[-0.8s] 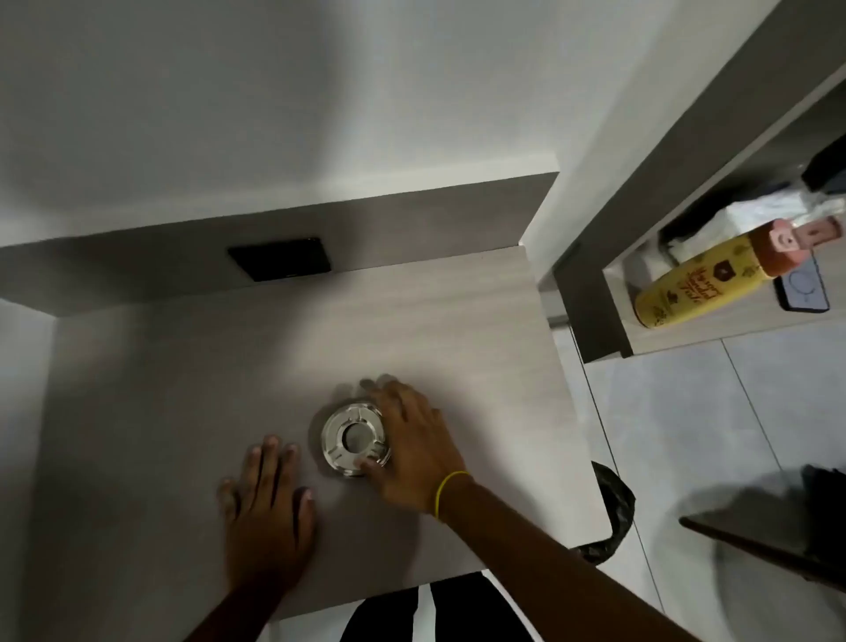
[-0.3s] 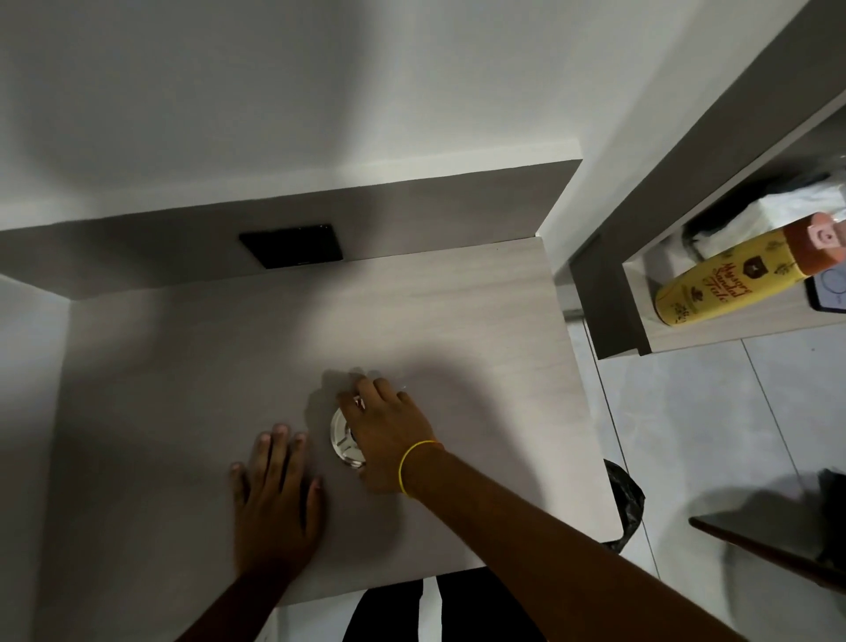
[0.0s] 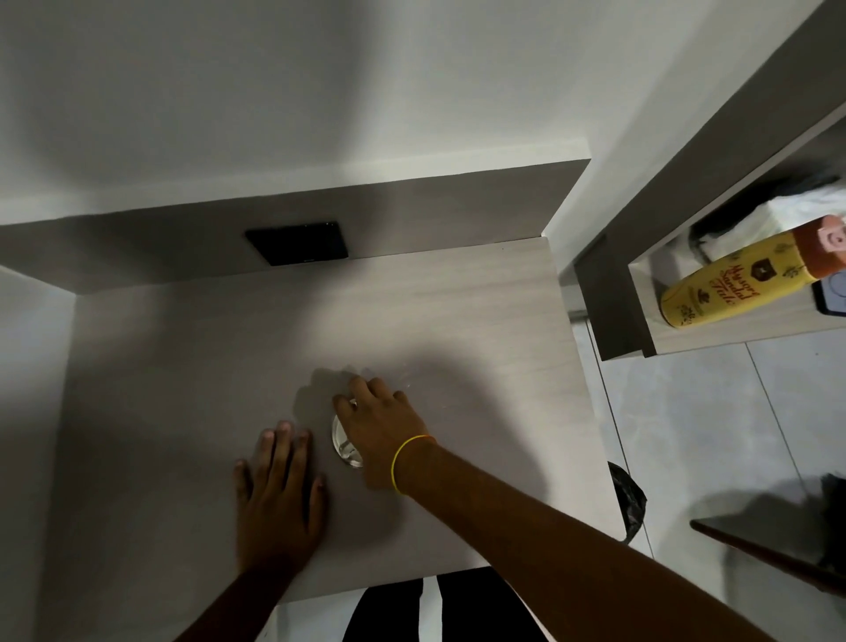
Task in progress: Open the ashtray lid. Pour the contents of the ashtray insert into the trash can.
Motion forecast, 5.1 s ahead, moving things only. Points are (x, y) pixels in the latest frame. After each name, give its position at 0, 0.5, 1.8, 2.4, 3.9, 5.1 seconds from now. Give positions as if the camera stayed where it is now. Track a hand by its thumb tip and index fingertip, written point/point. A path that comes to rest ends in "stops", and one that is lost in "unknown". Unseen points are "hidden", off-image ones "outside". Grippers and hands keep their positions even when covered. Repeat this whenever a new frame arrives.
round metal ashtray lid with center hole: (362, 433) (374, 433) (480, 406) stops
round metal ashtray bowl: hidden (360, 436) (369, 431) (444, 421) hidden (615, 519)
left hand: (316, 482)/(299, 437) (314, 480)/(299, 437) (314, 482)/(301, 437) (478, 567)/(492, 518) (584, 541)/(623, 512) (574, 540)/(617, 515)
right hand: (373, 477)/(349, 405) (381, 472)/(363, 388) (394, 439)/(395, 389) (483, 434)/(475, 400) (618, 525)/(616, 484) (627, 530)/(639, 516)

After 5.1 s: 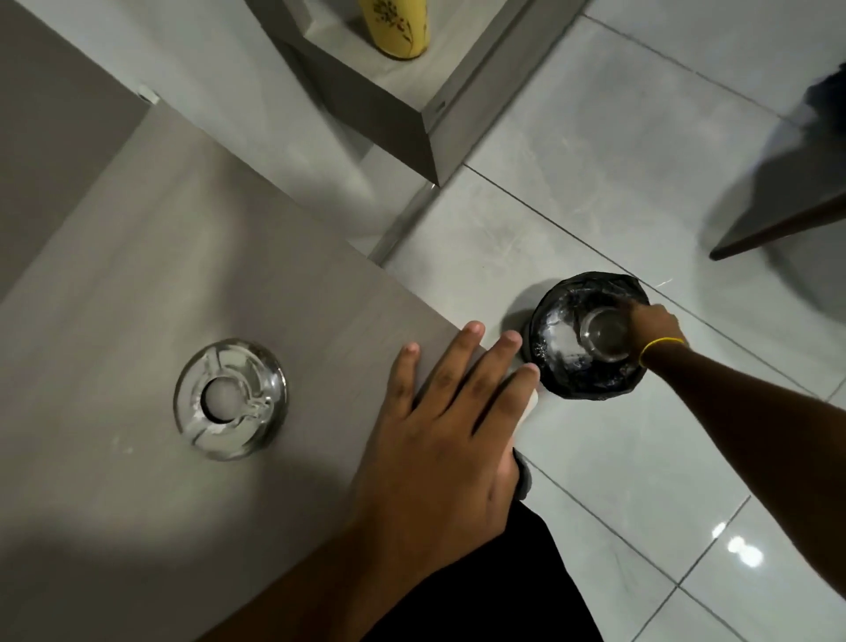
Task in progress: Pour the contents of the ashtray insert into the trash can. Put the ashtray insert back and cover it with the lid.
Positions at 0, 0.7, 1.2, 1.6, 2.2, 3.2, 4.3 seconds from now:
round metal ashtray lid with center hole: (229, 398) (229, 398) (229, 398) (229, 398) (238, 417) (90, 543) (82, 543)
round metal ashtray bowl: (607, 332) (368, 338) (121, 504) (111, 522) (112, 531) (112, 531) hidden
left hand: (497, 443)/(519, 368) (489, 487)/(489, 385) (153, 628)/(83, 597) (114, 638)/(49, 611) (134, 638)/(75, 604) (126, 630)/(69, 598) (133, 636)/(83, 595)
right hand: (624, 334)/(628, 308) (395, 331)/(379, 320) (118, 493)/(102, 480) (90, 508)/(102, 495) (217, 510)/(187, 410) (54, 557)/(23, 514) (29, 570)/(44, 512)

